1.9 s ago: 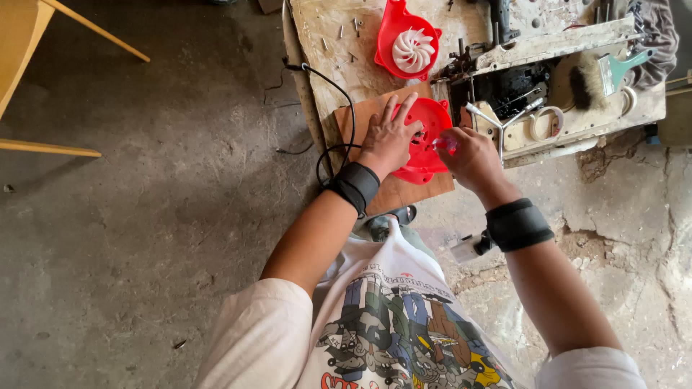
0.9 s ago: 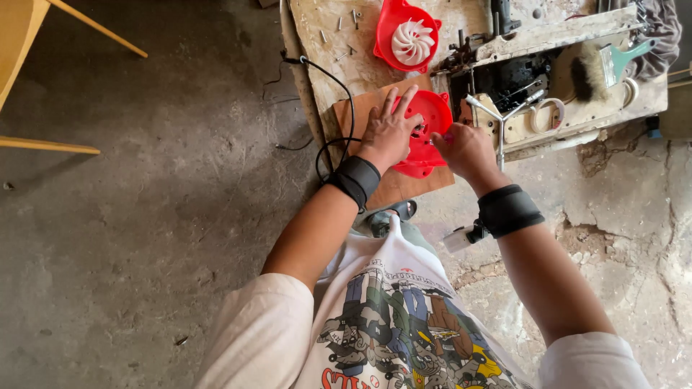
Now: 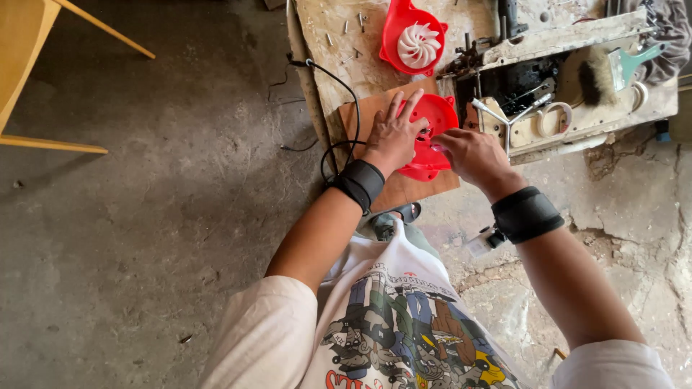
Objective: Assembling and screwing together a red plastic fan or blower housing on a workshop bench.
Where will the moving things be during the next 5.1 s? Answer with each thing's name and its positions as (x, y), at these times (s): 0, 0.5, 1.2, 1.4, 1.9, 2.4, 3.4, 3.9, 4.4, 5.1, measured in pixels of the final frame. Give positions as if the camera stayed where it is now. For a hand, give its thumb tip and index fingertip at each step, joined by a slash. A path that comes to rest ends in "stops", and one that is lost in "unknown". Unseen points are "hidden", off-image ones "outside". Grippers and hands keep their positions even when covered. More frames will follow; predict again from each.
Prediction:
right hand: (442, 150)/(432, 143) (434, 149)/(445, 140) (431, 140)/(446, 137) (433, 153)/(439, 140) (433, 147)/(447, 140) (434, 154)/(437, 141) (433, 151)/(436, 137) (431, 147)/(438, 142) (430, 152)/(434, 137) (431, 148)/(439, 140)

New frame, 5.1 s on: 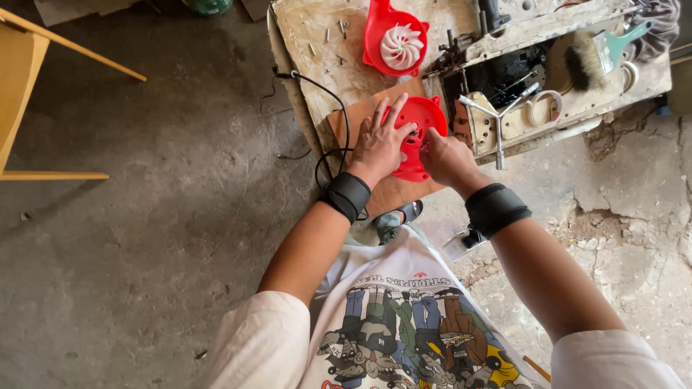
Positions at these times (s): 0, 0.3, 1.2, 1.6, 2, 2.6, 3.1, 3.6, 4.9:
stubby screwdriver with red and clear handle: (427, 144) (457, 155) (505, 179) (521, 215) (521, 290) (486, 161) (492, 118) (453, 136) (455, 134)
small metal screw: (311, 50) (311, 50) (311, 50) (311, 50) (335, 48) (383, 46) (479, 102) (442, 130) (445, 121)
left hand: (402, 159)/(414, 127) (400, 159)/(413, 127) (282, 211)/(271, 225) (301, 107)/(295, 100) (320, 77)/(308, 78) (394, 54)/(390, 61) (472, 97)/(471, 103) (418, 139)/(429, 111) (403, 156)/(425, 118)
right hand: (422, 150)/(429, 141) (449, 157)/(454, 147) (499, 182)/(503, 170) (512, 217)/(520, 206) (513, 284)/(522, 283) (464, 156)/(477, 144) (472, 110)/(482, 101) (445, 135)/(449, 132) (447, 139)/(451, 127)

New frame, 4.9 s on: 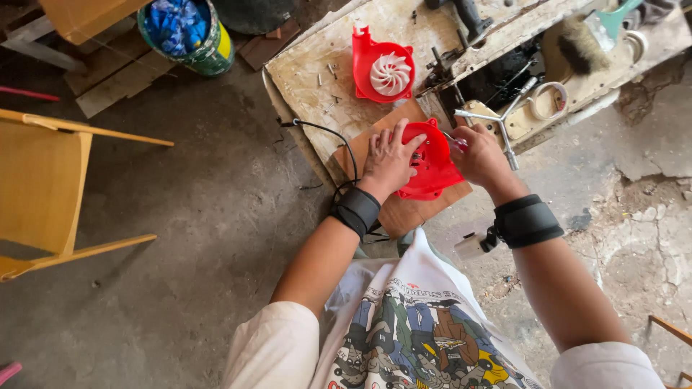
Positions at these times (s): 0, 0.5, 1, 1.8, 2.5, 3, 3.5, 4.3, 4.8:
stubby screwdriver with red and clear handle: (458, 143) (451, 141) (444, 141) (440, 142) (443, 144) (443, 142) (458, 144) (441, 143) (449, 144)
small metal screw: (444, 134) (431, 142) (429, 143) hidden hidden hidden hidden hidden hidden
right hand: (451, 150)/(453, 136) (443, 146)/(451, 135) (437, 148)/(440, 134) (432, 142)/(447, 141) (443, 153)/(441, 135) (434, 140)/(450, 141) (455, 153)/(457, 138) (432, 145)/(438, 138) (448, 148)/(447, 137)

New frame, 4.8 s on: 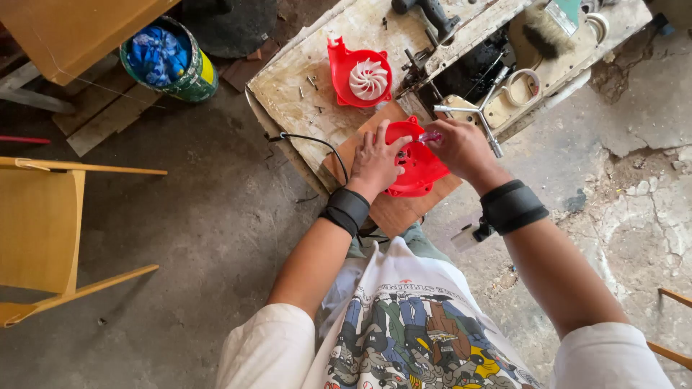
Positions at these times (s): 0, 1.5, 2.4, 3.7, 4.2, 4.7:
right hand: (430, 141)/(428, 130) (421, 143)/(419, 132) (429, 138)/(427, 124) (436, 137)/(437, 121) (441, 138)/(443, 120) (433, 141)/(425, 130)

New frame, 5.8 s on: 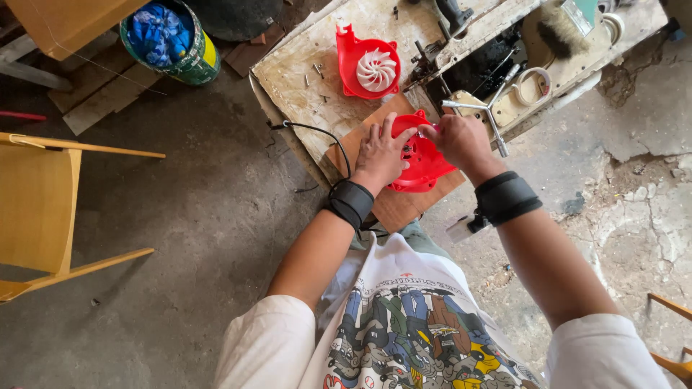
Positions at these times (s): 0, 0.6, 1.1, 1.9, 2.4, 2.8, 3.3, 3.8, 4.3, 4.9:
right hand: (425, 132)/(440, 133) (435, 139)/(430, 123) (424, 134)/(438, 136) (435, 138)/(423, 125) (436, 134)/(441, 121) (432, 140)/(428, 125) (434, 138)/(434, 124) (417, 137)/(428, 132) (434, 134)/(433, 122) (428, 132)/(446, 138)

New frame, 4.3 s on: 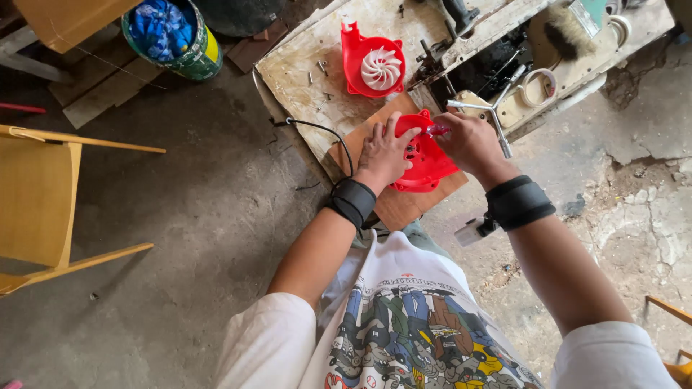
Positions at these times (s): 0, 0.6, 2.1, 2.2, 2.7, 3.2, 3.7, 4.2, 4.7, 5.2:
stubby screwdriver with red and clear handle: (438, 130) (433, 132) (437, 130) (447, 130) (437, 129) (424, 130) stops
left hand: (408, 166)/(419, 126) (407, 166)/(417, 127) (409, 166)/(420, 126) (410, 167)/(419, 127) (409, 167)/(420, 126) (411, 166)/(416, 125) (409, 165)/(414, 121) (407, 162)/(410, 111) (409, 163)/(409, 110) (408, 163)/(408, 115)
right hand: (437, 135)/(436, 123) (430, 132)/(448, 139) (437, 128)/(450, 130) (437, 134)/(446, 121) (433, 136)/(434, 123) (429, 136)/(425, 126) (423, 135)/(430, 121) (423, 139)/(429, 125) (422, 138)/(424, 122) (423, 134)/(432, 123)

